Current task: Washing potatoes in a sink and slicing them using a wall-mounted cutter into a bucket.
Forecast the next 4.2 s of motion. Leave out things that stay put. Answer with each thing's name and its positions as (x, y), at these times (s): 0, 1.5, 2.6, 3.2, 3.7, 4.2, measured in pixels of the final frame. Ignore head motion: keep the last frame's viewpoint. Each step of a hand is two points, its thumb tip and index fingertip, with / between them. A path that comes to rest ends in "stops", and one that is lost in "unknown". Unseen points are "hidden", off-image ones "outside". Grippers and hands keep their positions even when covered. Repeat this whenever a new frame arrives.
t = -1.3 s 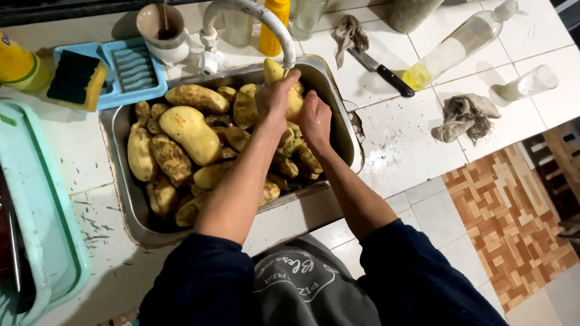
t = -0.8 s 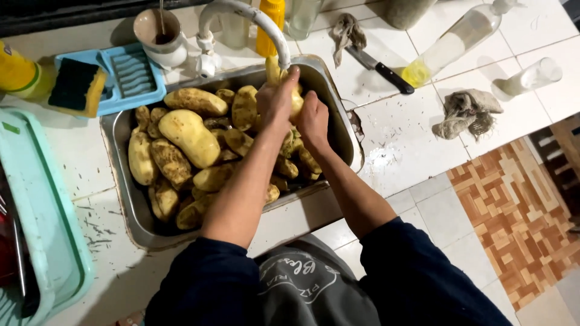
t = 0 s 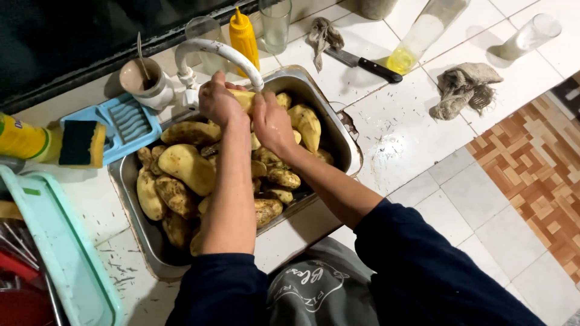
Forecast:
large peeled yellow potato: (243, 101) (251, 111) (279, 135) (246, 123) (219, 153) (197, 173)
left hand: (220, 74)/(219, 82) (222, 73)/(225, 83) (252, 90)/(255, 105) (251, 130)/(240, 117) (216, 151)/(213, 139) (212, 175)/(178, 159)
right hand: (264, 94)/(260, 107) (267, 99)/(256, 111) (302, 115)/(292, 132) (297, 149)/(300, 152) (285, 160)/(283, 154) (296, 161)/(293, 153)

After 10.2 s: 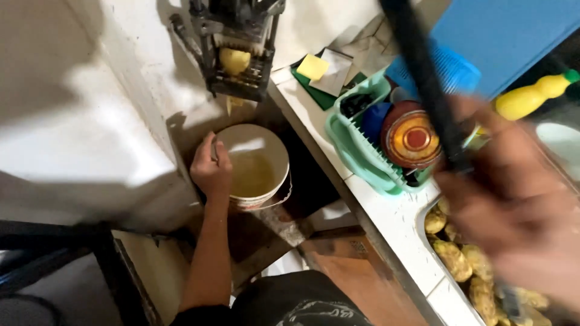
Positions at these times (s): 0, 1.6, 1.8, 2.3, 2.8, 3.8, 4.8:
oval speckled potato: hidden (454, 231) (454, 231) (454, 231) (454, 231) outside outside
black potato cutter lever: hidden (291, 89) (338, 85) (305, 86) (292, 112) hidden hidden
left hand: (217, 143)/(211, 135) (233, 134)/(228, 126) (257, 66)/(255, 39) (220, 81)/(219, 80) (311, 136)/(309, 135) (520, 202)/(509, 193) (570, 213)/(559, 220)

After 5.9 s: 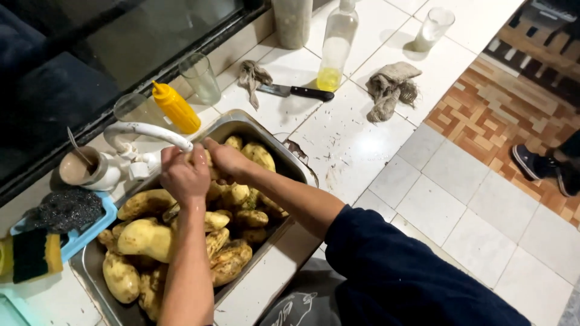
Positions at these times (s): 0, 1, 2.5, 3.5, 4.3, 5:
oval speckled potato: (205, 160) (195, 162) (196, 163) (195, 167) (200, 174) (192, 167)
left hand: (192, 147)/(187, 149) (172, 145)/(169, 148) (173, 137)/(169, 144) (160, 148)/(172, 153) (172, 146)/(178, 147) (163, 146)/(164, 156)
right hand: (205, 140)/(205, 168) (199, 137)/(198, 160) (204, 142)/(201, 166) (191, 149)/(201, 170) (203, 151)/(206, 183) (201, 155)/(198, 169)

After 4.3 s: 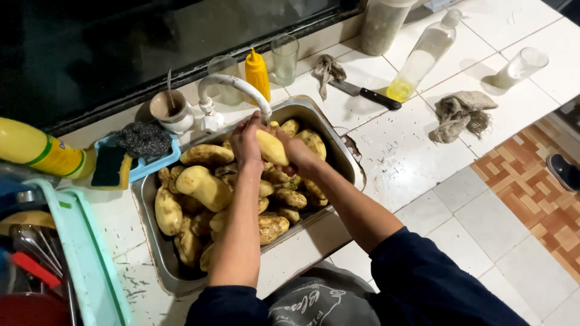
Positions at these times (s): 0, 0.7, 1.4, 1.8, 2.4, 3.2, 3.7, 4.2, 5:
oval speckled potato: (270, 147) (264, 139) (268, 144) (273, 149) (271, 159) (287, 185) (241, 160) (271, 183) outside
left hand: (258, 115)/(261, 118) (249, 114)/(246, 122) (254, 115)/(251, 123) (251, 122)/(259, 131) (250, 125)/(257, 137) (300, 174)/(288, 163) (250, 161)/(242, 142) (278, 198)/(265, 165) outside
right hand: (280, 128)/(272, 156) (275, 132)/(267, 144) (281, 126)/(274, 156) (289, 133)/(280, 153) (289, 148)/(276, 172) (294, 133)/(297, 155) (293, 175)/(296, 170) (301, 198)/(299, 191) outside

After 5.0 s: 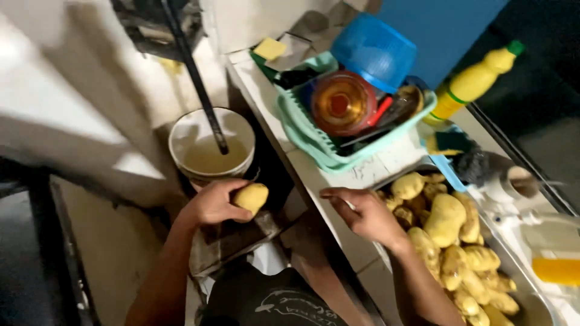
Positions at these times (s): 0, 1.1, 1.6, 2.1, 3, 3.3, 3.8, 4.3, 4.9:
oval speckled potato: (250, 198) (155, 19) (138, 76) hidden hidden hidden hidden hidden hidden
small blemished potato: hidden hidden hidden hidden (447, 247) (446, 247) (471, 244) (480, 253) (473, 253)
left hand: (250, 216)/(254, 185) (170, 35)/(132, 4) (149, 101)/(123, 85) (186, 188)/(180, 182) (324, 186)/(327, 180) (399, 207)/(405, 199) (456, 224)/(458, 210) (485, 243)/(474, 244) (480, 243)/(470, 239)

